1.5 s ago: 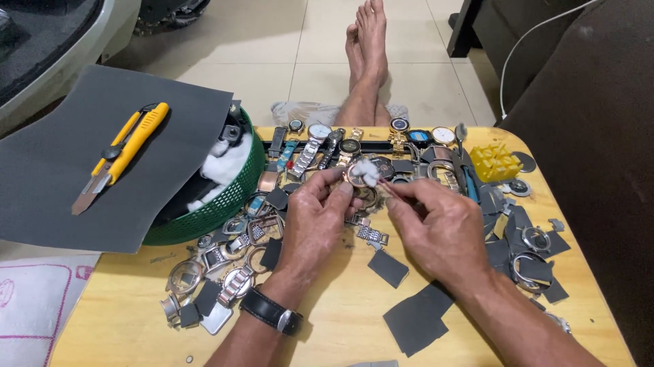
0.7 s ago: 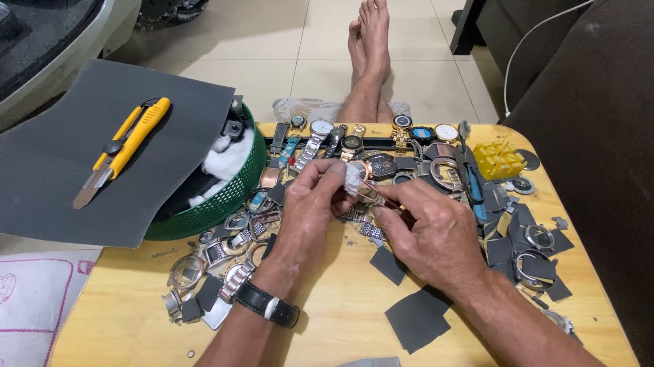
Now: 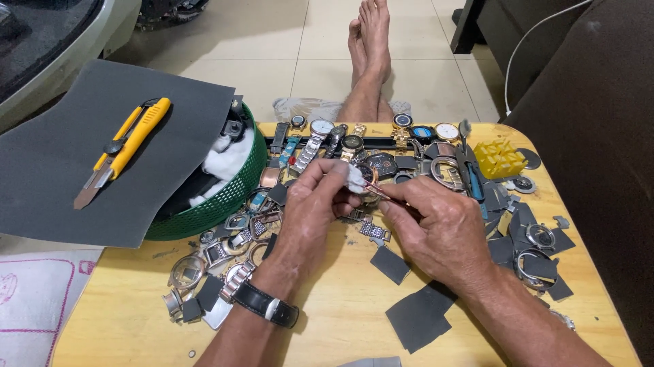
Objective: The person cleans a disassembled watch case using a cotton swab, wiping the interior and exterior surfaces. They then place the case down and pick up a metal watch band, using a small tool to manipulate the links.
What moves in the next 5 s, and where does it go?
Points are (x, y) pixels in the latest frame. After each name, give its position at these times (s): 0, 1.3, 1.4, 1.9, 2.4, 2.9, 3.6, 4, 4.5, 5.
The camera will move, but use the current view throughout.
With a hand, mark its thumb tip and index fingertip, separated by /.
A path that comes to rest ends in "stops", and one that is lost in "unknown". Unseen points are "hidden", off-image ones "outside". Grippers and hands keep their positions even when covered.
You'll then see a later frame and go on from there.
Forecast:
white cotton wad: (355, 178) (365, 158) (352, 170) (356, 165) (371, 162) (369, 168) (369, 159) (351, 177) (350, 172) (355, 177)
pink tweezers: (386, 198) (390, 181) (385, 195) (388, 191) (398, 186) (397, 188) (395, 183) (385, 199) (386, 201) (391, 197)
left hand: (343, 167)/(349, 174) (341, 181)/(351, 164) (344, 182)/(356, 168) (341, 181)/(356, 166) (351, 175)/(358, 168) (350, 175)/(354, 163) (353, 179)/(357, 167) (342, 163)/(355, 165) (337, 161)/(348, 167) (346, 169)/(355, 173)
right hand: (387, 203)/(379, 190) (395, 190)/(389, 182) (384, 200)/(376, 191) (387, 198)/(384, 188) (399, 196)/(398, 185) (402, 199)/(397, 189) (401, 193)/(396, 182) (382, 207)/(378, 192) (390, 206)/(384, 190) (395, 198)/(389, 184)

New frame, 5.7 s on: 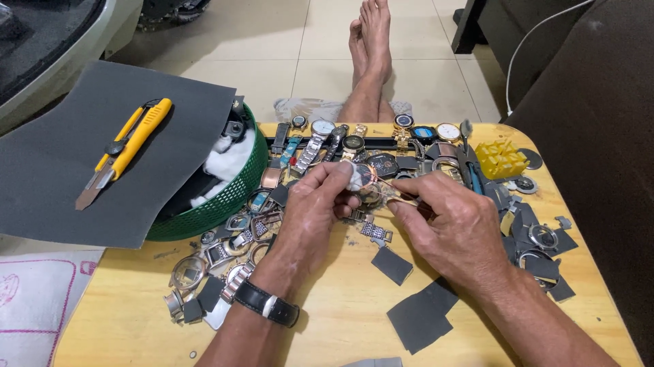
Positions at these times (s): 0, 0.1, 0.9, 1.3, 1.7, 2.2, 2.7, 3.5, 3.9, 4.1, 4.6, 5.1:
white cotton wad: (356, 177) (357, 182) (371, 166) (360, 173) (356, 180) (361, 180) (364, 175) (360, 174) stops
pink tweezers: (393, 194) (395, 195) (405, 181) (394, 191) (392, 200) (393, 197) (395, 199) (406, 191) (393, 195) (392, 195) (392, 198) (387, 197)
left hand: (345, 165)/(354, 174) (351, 169)/(357, 176) (340, 180)/(352, 168) (353, 176)/(357, 168) (346, 177)/(352, 170) (349, 183)/(353, 172) (359, 184)/(362, 166) (349, 177)/(357, 169) (357, 176)/(365, 168) (353, 181)/(359, 166) (360, 193)/(357, 164) (355, 191)/(352, 164)
right hand: (399, 200)/(395, 184) (399, 198)/(395, 184) (414, 193)/(407, 185) (401, 195)/(395, 192) (393, 204)/(388, 195) (397, 202)/(391, 196) (397, 211)/(393, 197) (404, 205)/(404, 186) (391, 211)/(391, 193) (395, 207)/(391, 196) (392, 205)/(390, 199) (388, 204)/(385, 197)

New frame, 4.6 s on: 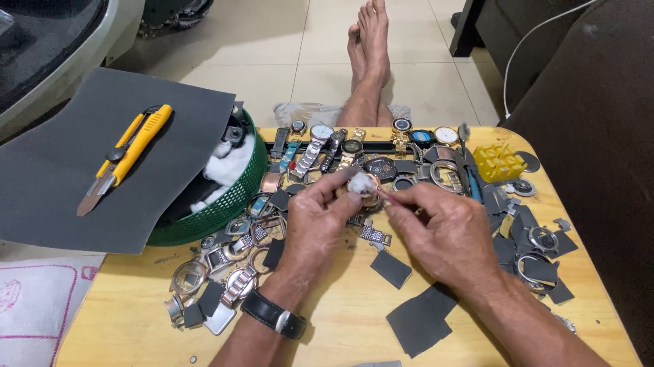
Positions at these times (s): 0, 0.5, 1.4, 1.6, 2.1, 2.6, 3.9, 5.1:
left hand: (361, 197)/(358, 169) (356, 196)/(353, 169) (357, 196)/(353, 169) (355, 198)/(354, 172) (352, 192)/(349, 168) (351, 195)/(350, 170) (348, 191)/(347, 168) (355, 192)/(352, 170)

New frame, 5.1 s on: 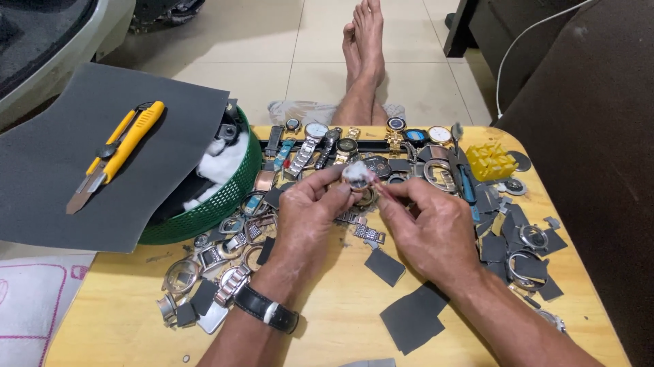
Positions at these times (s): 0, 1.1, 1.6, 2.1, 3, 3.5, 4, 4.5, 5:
rose-gold watch case: (357, 177) (350, 177) (353, 181) (351, 176) (351, 176) (355, 179) (371, 154) hidden hidden
white cotton wad: (357, 171) (355, 175) (352, 178) (353, 171) (357, 173) (352, 183) (393, 147) (400, 143) (382, 143)
pink tweezers: (386, 194) (387, 198) (382, 198) (385, 193) (387, 195) (386, 206) (420, 175) (426, 172) (411, 169)
left hand: (350, 190)/(347, 168) (339, 187)/(337, 165) (346, 191)/(343, 167) (342, 187)/(338, 166) (340, 187)/(336, 166) (345, 193)/(341, 170) (360, 158)/(357, 138) (381, 133)/(377, 118) (353, 152)/(357, 139)
right hand: (386, 204)/(386, 194) (385, 207)/(384, 196) (385, 208)/(381, 197) (384, 203)/(384, 192) (390, 203)/(387, 195) (386, 215)/(383, 204) (415, 186)/(419, 171) (420, 184)/(427, 170) (407, 180)/(412, 166)

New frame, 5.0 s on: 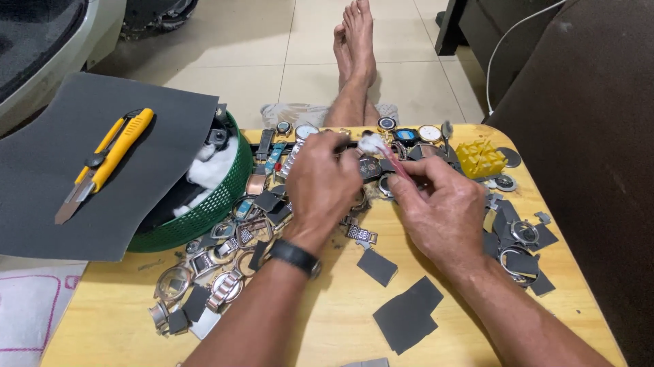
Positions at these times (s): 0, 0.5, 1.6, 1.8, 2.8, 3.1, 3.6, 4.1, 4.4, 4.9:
pink tweezers: (400, 169) hidden (418, 190) (403, 195) (407, 214) (400, 187) stops
metal link watch band: hidden (340, 175) (340, 175) (340, 175) (340, 175) (340, 175) (328, 183) (324, 186) (329, 185) (321, 186)
left hand: (342, 153)/(346, 140) (254, 161)/(226, 134) (340, 193)/(339, 194) (347, 199)/(347, 201) (347, 208)/(339, 194) (326, 198)/(322, 187) (306, 192)/(296, 178) (317, 200)/(305, 189) (314, 200)/(308, 193) (324, 194)/(320, 190)
right hand: (395, 180)/(400, 167) (256, 182)/(266, 205) (408, 198)/(426, 175) (403, 208)/(416, 203) (416, 189)/(417, 181) (352, 241)/(363, 226) (364, 242)/(370, 237) (361, 242)/(363, 222) (364, 245)/(366, 241) (356, 223)/(356, 176)

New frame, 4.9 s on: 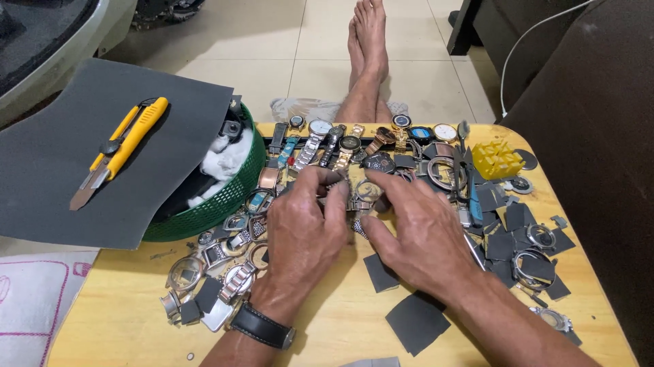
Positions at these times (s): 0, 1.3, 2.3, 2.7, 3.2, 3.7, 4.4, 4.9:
metal link watch band: (342, 179) (402, 152) (342, 187) (343, 186) (354, 205) (355, 202) (353, 193) (349, 189)
yellow plastic watch band holder: (497, 160) (497, 160) (495, 157) (454, 151) hidden hidden (339, 230) (330, 231)
small metal-handled hammer: (476, 255) (476, 255) (476, 255) (476, 255) hidden hidden (404, 215) (399, 244)
left hand: (341, 189)/(336, 184) (317, 175)/(316, 162) (348, 202)/(348, 206) (316, 185)/(328, 163) (358, 214)/(362, 178) (356, 209)/(365, 195) (345, 204)/(343, 187) (347, 227)/(342, 191)
right hand: (370, 219)/(372, 172) (401, 149)/(390, 143) (484, 165)/(501, 132) (439, 162)/(468, 124) (441, 211)/(437, 194) (453, 217)/(463, 233) (392, 227)/(400, 224) (358, 211)/(361, 205)

